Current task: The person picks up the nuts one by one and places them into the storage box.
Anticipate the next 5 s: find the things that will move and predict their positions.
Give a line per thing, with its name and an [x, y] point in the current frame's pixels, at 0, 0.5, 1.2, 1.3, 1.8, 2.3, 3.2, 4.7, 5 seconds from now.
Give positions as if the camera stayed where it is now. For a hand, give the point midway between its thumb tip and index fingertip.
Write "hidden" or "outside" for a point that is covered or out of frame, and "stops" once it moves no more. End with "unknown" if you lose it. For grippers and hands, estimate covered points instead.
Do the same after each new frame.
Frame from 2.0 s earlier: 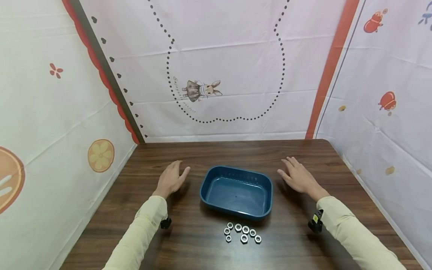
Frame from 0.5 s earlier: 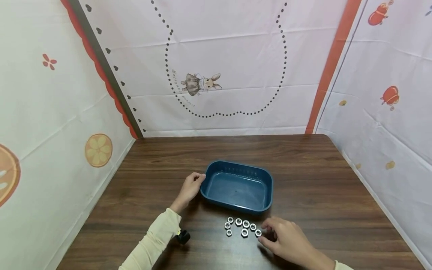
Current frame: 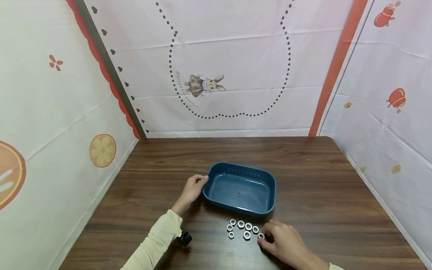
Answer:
silver hex nut: [261, 236] [266, 206] [238, 176] [234, 175] [221, 176] [219, 180] stops
right hand: [259, 241] [262, 210] [235, 179] [230, 178] [217, 179] [217, 183] [229, 183] [253, 232] [255, 231]

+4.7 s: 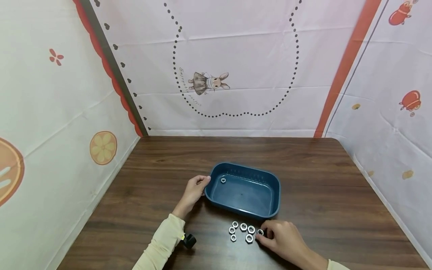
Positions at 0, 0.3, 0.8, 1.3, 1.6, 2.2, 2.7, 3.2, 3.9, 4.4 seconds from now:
silver hex nut: [261, 232] [262, 230] [265, 224] [259, 194] [251, 181] [233, 177] [229, 181] stops
right hand: [256, 236] [258, 235] [261, 228] [255, 197] [246, 183] [229, 179] [225, 183] [225, 185] [226, 178] [244, 198]

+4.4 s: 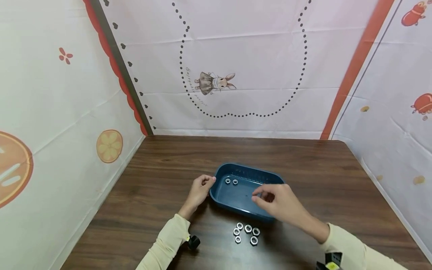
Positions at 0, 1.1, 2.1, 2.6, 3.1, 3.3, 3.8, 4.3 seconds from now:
silver hex nut: [254, 241] [254, 241] [258, 239] [261, 233] [264, 215] [262, 204] [252, 184] [238, 179]
right hand: [249, 200] [252, 246] [255, 245] [259, 239] [262, 221] [260, 210] [249, 187] [234, 182]

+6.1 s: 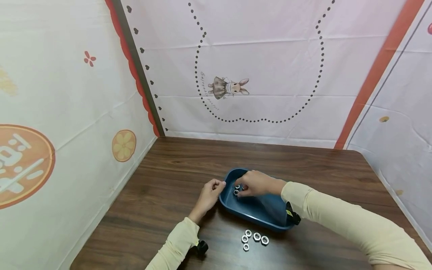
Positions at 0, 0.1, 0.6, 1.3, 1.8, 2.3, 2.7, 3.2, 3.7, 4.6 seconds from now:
silver hex nut: [265, 240] [265, 240] [265, 240] [265, 240] [265, 240] [267, 240] [269, 242] [272, 237] [272, 212] [256, 182]
right hand: [233, 192] [235, 189] [256, 205] [264, 245] [263, 243] [264, 245] [266, 247] [268, 241] [269, 216] [252, 185]

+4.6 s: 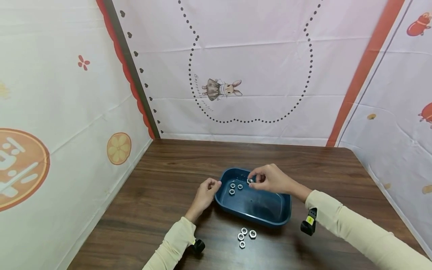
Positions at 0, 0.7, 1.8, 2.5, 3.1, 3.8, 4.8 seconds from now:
silver hex nut: [250, 181] [240, 186] [240, 192] stops
right hand: [247, 184] [236, 187] [235, 194] [244, 193] [254, 229] [249, 237] [256, 240]

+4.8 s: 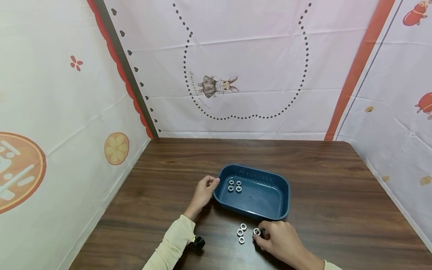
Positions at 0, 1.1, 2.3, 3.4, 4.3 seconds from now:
silver hex nut: [257, 232] [261, 215] [250, 179] [244, 180] [245, 184]
right hand: [254, 236] [258, 220] [248, 182] [240, 181] [242, 187]

